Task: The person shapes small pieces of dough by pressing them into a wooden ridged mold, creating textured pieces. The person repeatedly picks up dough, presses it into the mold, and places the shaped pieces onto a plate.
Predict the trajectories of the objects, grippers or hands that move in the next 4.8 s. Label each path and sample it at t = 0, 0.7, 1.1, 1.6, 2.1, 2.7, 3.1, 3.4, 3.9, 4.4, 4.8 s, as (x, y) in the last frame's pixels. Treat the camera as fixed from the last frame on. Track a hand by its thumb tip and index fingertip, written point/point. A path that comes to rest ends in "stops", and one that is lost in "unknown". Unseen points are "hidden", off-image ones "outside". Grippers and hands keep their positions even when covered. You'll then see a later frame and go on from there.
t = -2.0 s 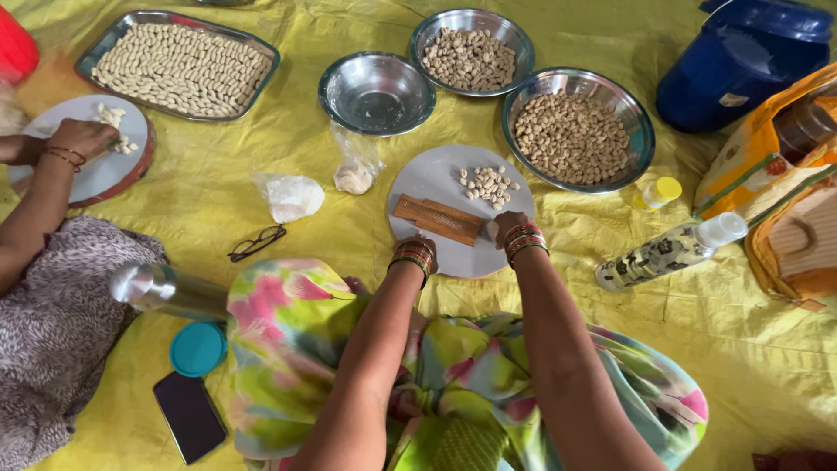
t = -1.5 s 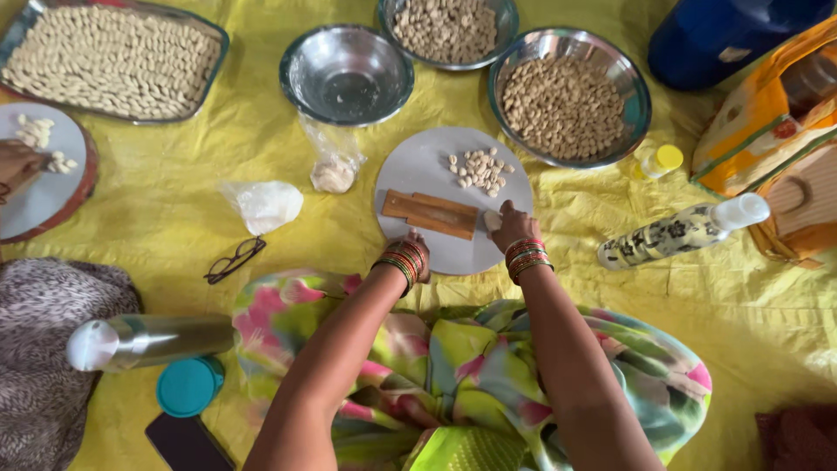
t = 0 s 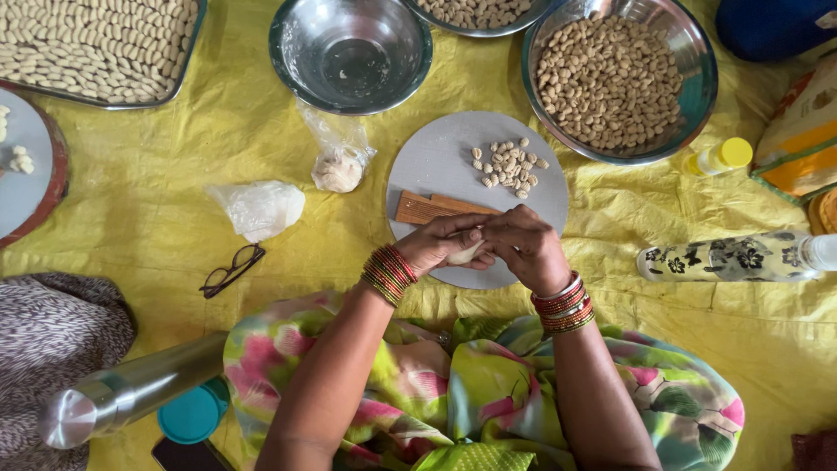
wooden ridged mold: (446, 213) (446, 213) (446, 213) (446, 213) (446, 213) (446, 213) (451, 238) (450, 238) (451, 235) (456, 241) (448, 240)
small dough piece: hidden hidden hidden hidden (477, 216) (499, 210) (502, 216) (494, 224) hidden hidden hidden
left hand: (477, 233)/(498, 222) (477, 224)/(474, 205) (469, 229)/(464, 195) (463, 233)/(464, 202) (467, 251)/(473, 207) (440, 222)/(446, 225) (417, 232)/(403, 216) (417, 233)/(402, 213) (420, 217)/(400, 206) (446, 223)/(437, 232) (444, 221)/(425, 237)
right hand: (489, 245)/(485, 233) (489, 228)/(483, 218) (491, 225)/(491, 213) (474, 238)/(470, 229) (480, 226)/(483, 215) (506, 214)/(504, 210) (504, 214)/(497, 213) (493, 222)/(490, 220) (484, 234)/(478, 234) (496, 231)/(495, 228) (472, 242)/(470, 237)

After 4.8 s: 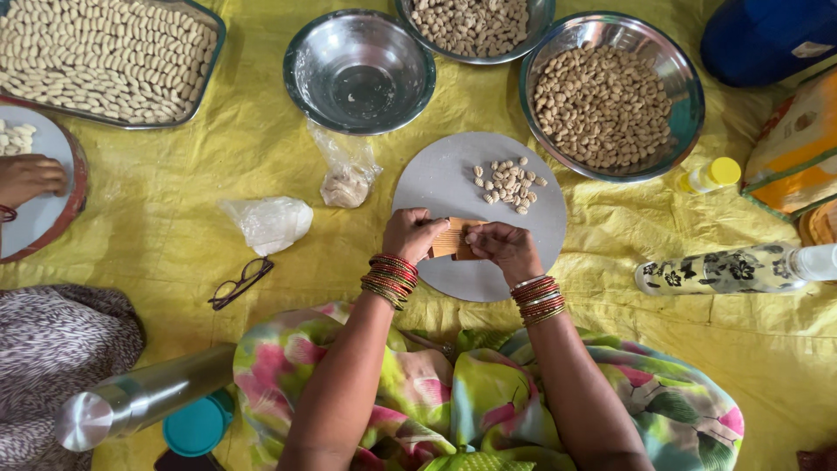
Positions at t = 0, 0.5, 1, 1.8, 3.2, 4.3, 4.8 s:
large dough lump: hidden hidden hidden hidden (440, 239) (452, 251) (437, 248)
small dough piece: hidden (468, 239) (475, 237) (486, 240) hidden hidden hidden
left hand: (448, 220)/(429, 238) (444, 220)/(422, 236) (443, 221)/(420, 236) (443, 221)/(422, 239) (441, 212)/(448, 201) (467, 228)/(464, 246) (449, 220)/(453, 213)
right hand: (475, 239)/(473, 233) (475, 238)/(474, 233) (484, 237)/(480, 233) (499, 242)/(493, 238) (489, 226)/(462, 227) (488, 224)/(478, 220) (503, 217)/(495, 211)

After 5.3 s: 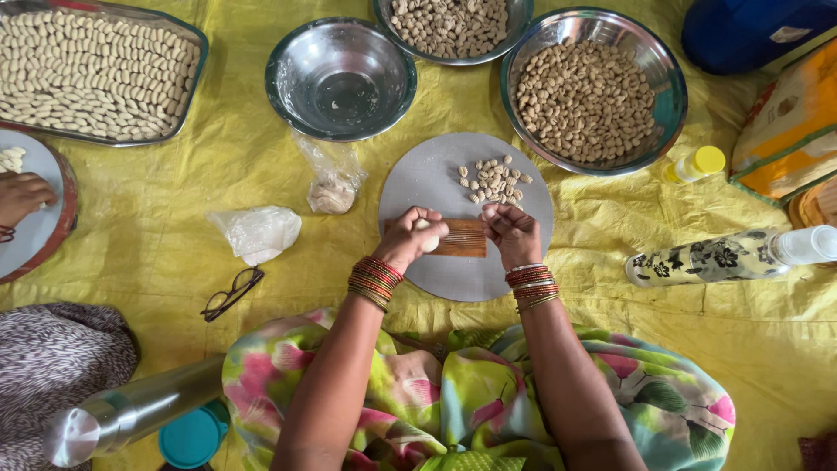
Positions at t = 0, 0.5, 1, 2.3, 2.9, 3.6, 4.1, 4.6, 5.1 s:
small dough piece: (489, 211) (487, 212) (481, 215) hidden (487, 213) hidden hidden (457, 230) (459, 233)
left hand: (444, 228)/(437, 224) (441, 218)/(435, 221) (423, 209)/(432, 215) (445, 229)/(448, 234) (428, 224)/(427, 219) (394, 226)/(382, 231) (406, 216)/(390, 219) (433, 217)/(410, 226) (430, 219)/(406, 227)
right hand: (490, 212)/(487, 207) (488, 213)/(485, 211) (491, 209)/(477, 211) (456, 238)/(453, 227) (489, 212)/(490, 203) (473, 225)/(470, 223) (476, 222)/(472, 219) (461, 232)/(460, 226) (466, 233)/(466, 228)

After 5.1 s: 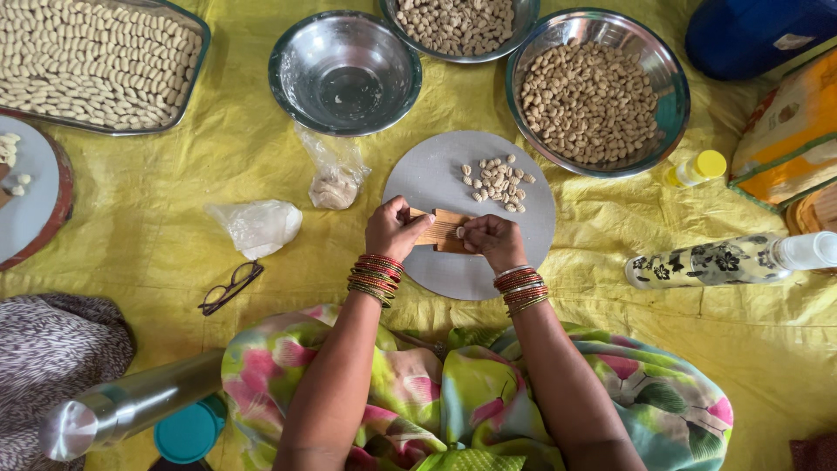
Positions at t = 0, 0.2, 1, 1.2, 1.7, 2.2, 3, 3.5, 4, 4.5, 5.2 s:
left hand: (433, 217)/(408, 225) (432, 218)/(406, 226) (432, 218)/(406, 227) (431, 217)/(406, 226) (425, 219)/(399, 227) (412, 227)/(388, 221) (435, 205)/(448, 207) (460, 225)/(461, 241) (456, 222)/(458, 235) (451, 225)/(452, 235) (428, 228)/(437, 219)
right hand: (467, 232)/(467, 227) (470, 233)/(469, 229) (480, 234)/(479, 232) (482, 235)/(482, 235) (495, 236)/(489, 234) (479, 234)/(482, 229) (442, 249)/(435, 227) (458, 243)/(454, 235) (468, 233)/(458, 226) (475, 227)/(468, 219) (498, 210)/(495, 203)

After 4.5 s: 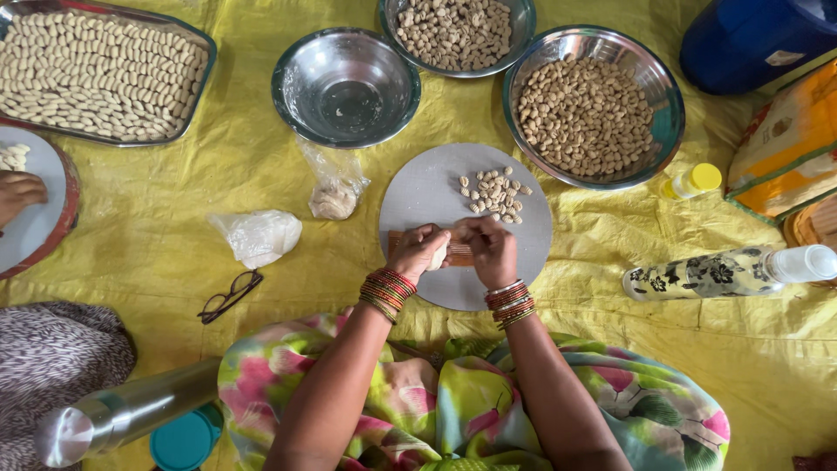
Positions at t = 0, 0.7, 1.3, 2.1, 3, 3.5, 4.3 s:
large dough lump: (438, 256) (419, 257) (426, 270) (428, 267) (424, 261) (416, 254) hidden
small dough piece: hidden (490, 214) (474, 227) hidden hidden (496, 217) (489, 222)
left hand: (447, 233)/(448, 242) (425, 235)/(433, 226) (446, 237)/(447, 244) (448, 232)/(450, 245) (441, 237)/(441, 245) (425, 226)/(413, 225) (411, 232)/(398, 231)
right hand: (471, 235)/(464, 226) (494, 218)/(490, 211) (476, 226)/(471, 224) (458, 238)/(456, 235) (467, 238)/(462, 231) (501, 224)/(497, 215) (501, 233)/(489, 213)

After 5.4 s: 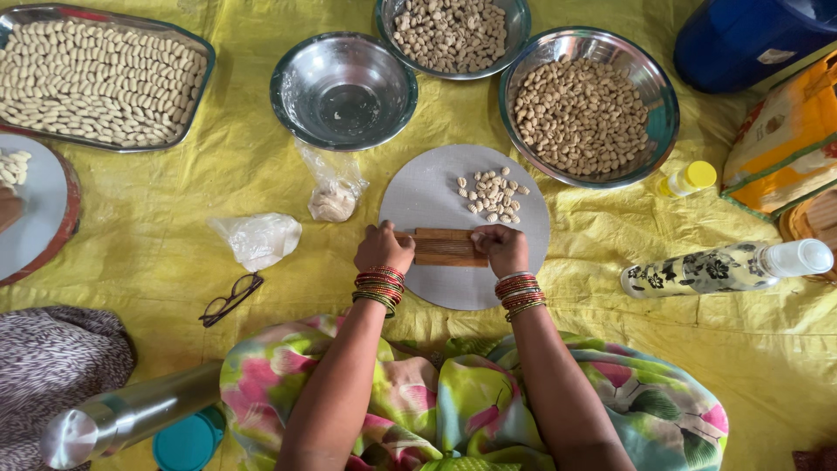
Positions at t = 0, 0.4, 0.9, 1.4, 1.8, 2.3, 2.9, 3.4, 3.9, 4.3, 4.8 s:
small dough piece: hidden hidden hidden hidden hidden (448, 246) (452, 245) (457, 244) (459, 245) stops
left hand: (409, 238)/(389, 227) (402, 219)/(386, 208) (429, 232)/(414, 248) (427, 231)/(408, 247) (425, 233)/(404, 248) stops
right hand: (475, 237)/(476, 233) (491, 229)/(484, 230) (487, 232)/(485, 230) (459, 244)/(456, 239) (455, 246)/(452, 240) (453, 247)/(452, 242) (454, 246)/(456, 241) (463, 244)/(461, 239) (468, 245)/(465, 240) (472, 245)/(470, 242) (473, 245)/(475, 243)

